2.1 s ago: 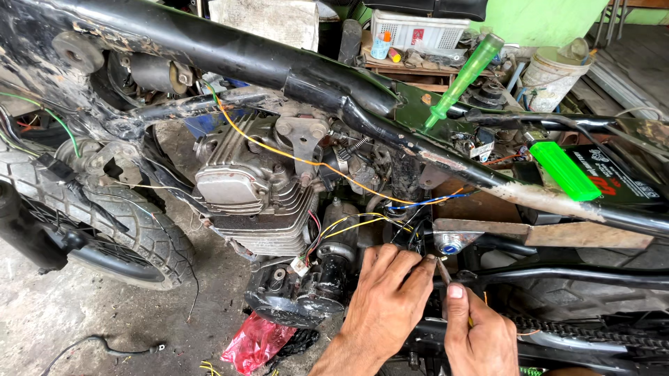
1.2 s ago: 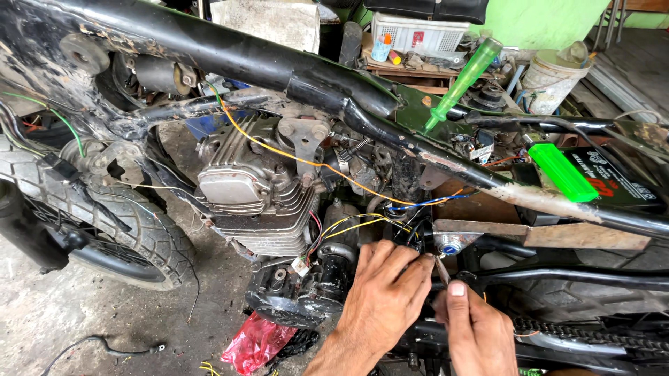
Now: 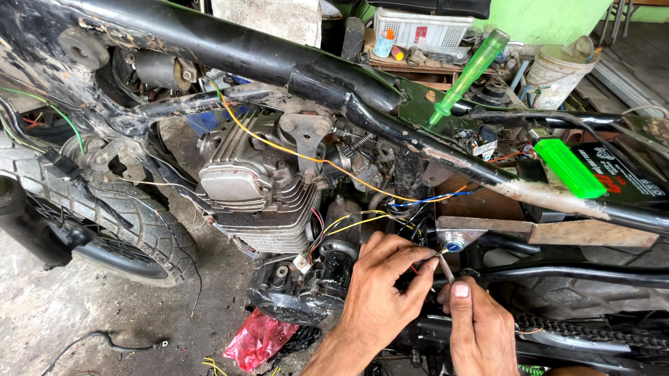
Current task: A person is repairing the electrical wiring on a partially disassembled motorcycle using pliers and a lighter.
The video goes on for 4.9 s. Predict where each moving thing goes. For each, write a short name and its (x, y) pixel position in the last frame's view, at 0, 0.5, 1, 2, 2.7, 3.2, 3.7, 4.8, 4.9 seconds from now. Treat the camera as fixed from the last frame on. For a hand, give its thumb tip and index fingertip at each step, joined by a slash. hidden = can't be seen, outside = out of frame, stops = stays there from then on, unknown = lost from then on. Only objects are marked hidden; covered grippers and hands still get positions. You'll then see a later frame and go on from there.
right hand: (463, 286)/(444, 307) (461, 285)/(445, 314) (456, 287)/(451, 312) (454, 282)/(439, 314) (451, 281)/(436, 314) (447, 282)/(439, 293) (452, 283)/(435, 303) (449, 280)/(444, 305) (449, 278)/(439, 308)

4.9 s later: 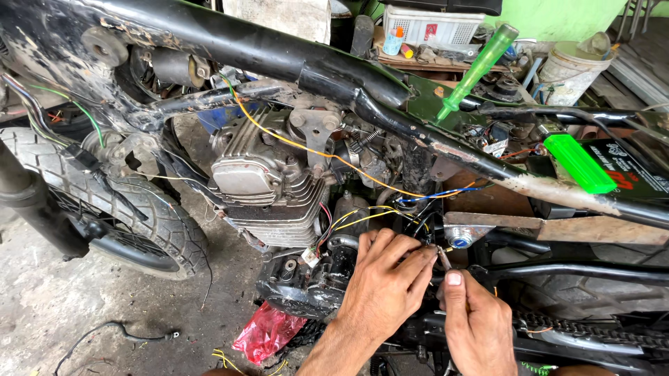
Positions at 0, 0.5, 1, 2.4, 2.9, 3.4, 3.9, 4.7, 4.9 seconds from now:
yellow-handled pliers: (447, 265) (476, 272) (418, 257) (391, 273) (391, 270) (397, 280) (395, 277) stops
black and red wires with metal terminals: (437, 245) (423, 247) (393, 244) (391, 238) stops
left hand: (432, 258)/(432, 253) (419, 261)/(428, 263) (394, 280)/(385, 260) (370, 257)/(375, 263) stops
right hand: (454, 275)/(444, 305) (455, 273)/(440, 277) (397, 265)/(397, 260) (402, 273)/(387, 310) (399, 274)/(394, 309) (405, 278)/(384, 311) (403, 279)/(394, 318) stops

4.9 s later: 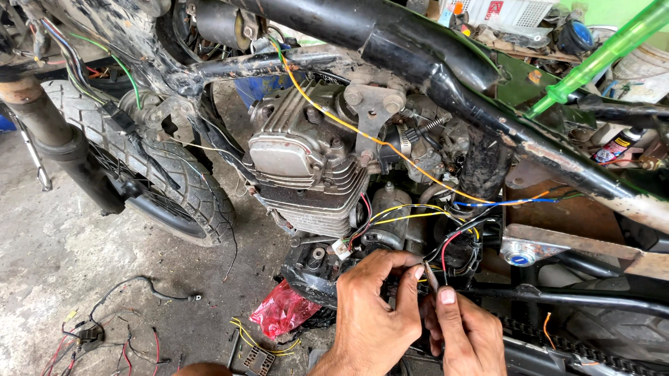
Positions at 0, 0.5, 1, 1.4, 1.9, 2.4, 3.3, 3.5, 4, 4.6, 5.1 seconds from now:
right hand: (445, 290)/(432, 331) (442, 292)/(430, 325) (445, 290)/(418, 320) (445, 288)/(421, 326) (444, 292)/(432, 326) (442, 293)/(438, 330) (443, 286)/(432, 330) (442, 289)/(434, 330) (440, 284)/(430, 330) (440, 283)/(428, 326) (441, 279)/(441, 333)

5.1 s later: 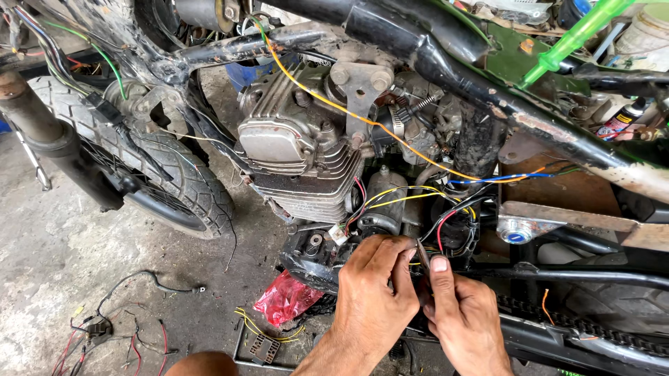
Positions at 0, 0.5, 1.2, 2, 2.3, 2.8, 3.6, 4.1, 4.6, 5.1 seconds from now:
yellow-handled pliers: (425, 260) (429, 271) (424, 255) (424, 254) (425, 255) (428, 258) (435, 268) (433, 264) (431, 264) (438, 271)
left hand: (403, 250)/(412, 246) (402, 251)/(413, 243) (403, 249)/(413, 246) (405, 251)/(413, 249) (406, 251)/(412, 245) (408, 254)/(414, 257) stops
right hand: (437, 259)/(437, 312) (443, 262)/(423, 303) (436, 265)/(440, 306) (432, 268)/(432, 296) (436, 267)/(440, 302) (441, 269)/(436, 297) (448, 266)/(444, 310) (446, 267)/(427, 305) (445, 266)/(437, 316) (451, 264)/(432, 313)

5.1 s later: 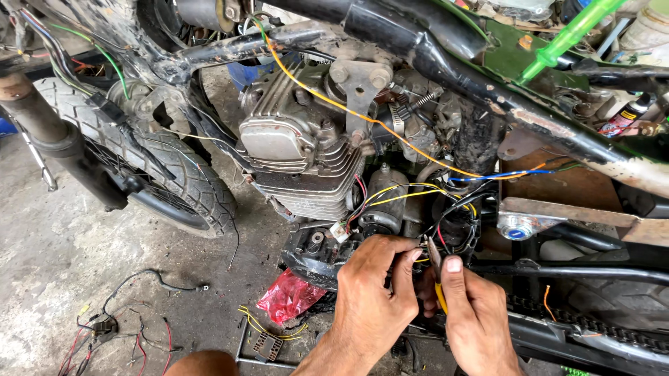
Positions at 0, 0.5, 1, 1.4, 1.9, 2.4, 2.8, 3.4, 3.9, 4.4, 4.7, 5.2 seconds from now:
yellow-handled pliers: (437, 267) (437, 266) (438, 268) (442, 268) (439, 271) (436, 262) (431, 258) (428, 259) (499, 328) (532, 317) (513, 346) (525, 343)
black and red wires with metal terminals: (437, 225) (441, 224) (439, 226) (440, 225) (441, 224) (439, 222) (440, 225) (439, 223) (445, 226) (455, 229) (459, 235) (469, 245)
left hand: (408, 250)/(417, 251) (420, 255)/(424, 261) (426, 255)/(427, 272) (416, 253)/(420, 261) (413, 253)/(419, 257) (413, 253)/(418, 255) (410, 254)/(412, 260) (409, 250)/(410, 256) (438, 228)/(430, 216) (453, 226)/(453, 230) (454, 248)/(456, 258) (456, 268)/(460, 273)
right hand: (451, 261)/(431, 309) (453, 265)/(436, 300) (452, 269)/(435, 307) (460, 268)/(432, 293) (453, 266)/(433, 310) (448, 269)/(446, 312) (443, 271)/(439, 291) (440, 270)/(428, 304) (521, 328)/(522, 338) (511, 327)/(500, 318) (488, 350)/(487, 341) (505, 342)/(506, 336)

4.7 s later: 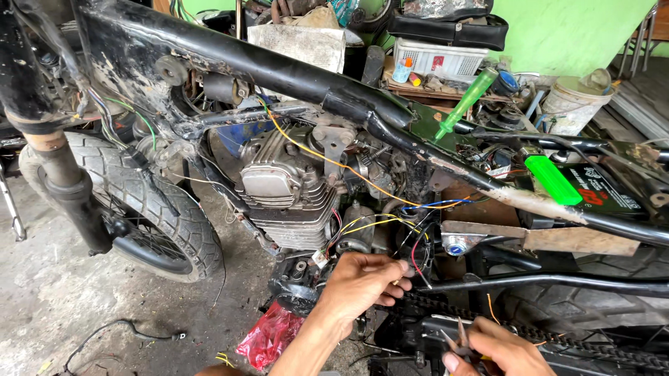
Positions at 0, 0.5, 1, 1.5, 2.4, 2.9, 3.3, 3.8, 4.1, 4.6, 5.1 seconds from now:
yellow-handled pliers: (466, 352) (479, 352) (461, 293) (445, 275) outside hidden hidden hidden hidden hidden hidden
black and red wires with metal terminals: (412, 254) (419, 261) (410, 263) (410, 255) (406, 262) (408, 256) (399, 261) (392, 259) stops
left hand: (408, 264)/(411, 273) (411, 280)/(415, 285) (401, 289)/(401, 298) (390, 284)/(396, 288) (413, 295)/(402, 266) (400, 277)/(397, 270) (378, 274)/(386, 255) (378, 272)/(381, 243) (380, 270)/(382, 245) (380, 271)/(383, 242) (385, 273)/(391, 251)
right hand: (447, 357)/(447, 351) (462, 353)/(464, 349) (428, 273)/(423, 280) (409, 259)/(407, 260) outside (449, 371)/(445, 350) (403, 271)/(390, 255) (402, 264)/(396, 263) (401, 264)/(395, 261) (398, 268)/(388, 269) (405, 265)/(395, 259)

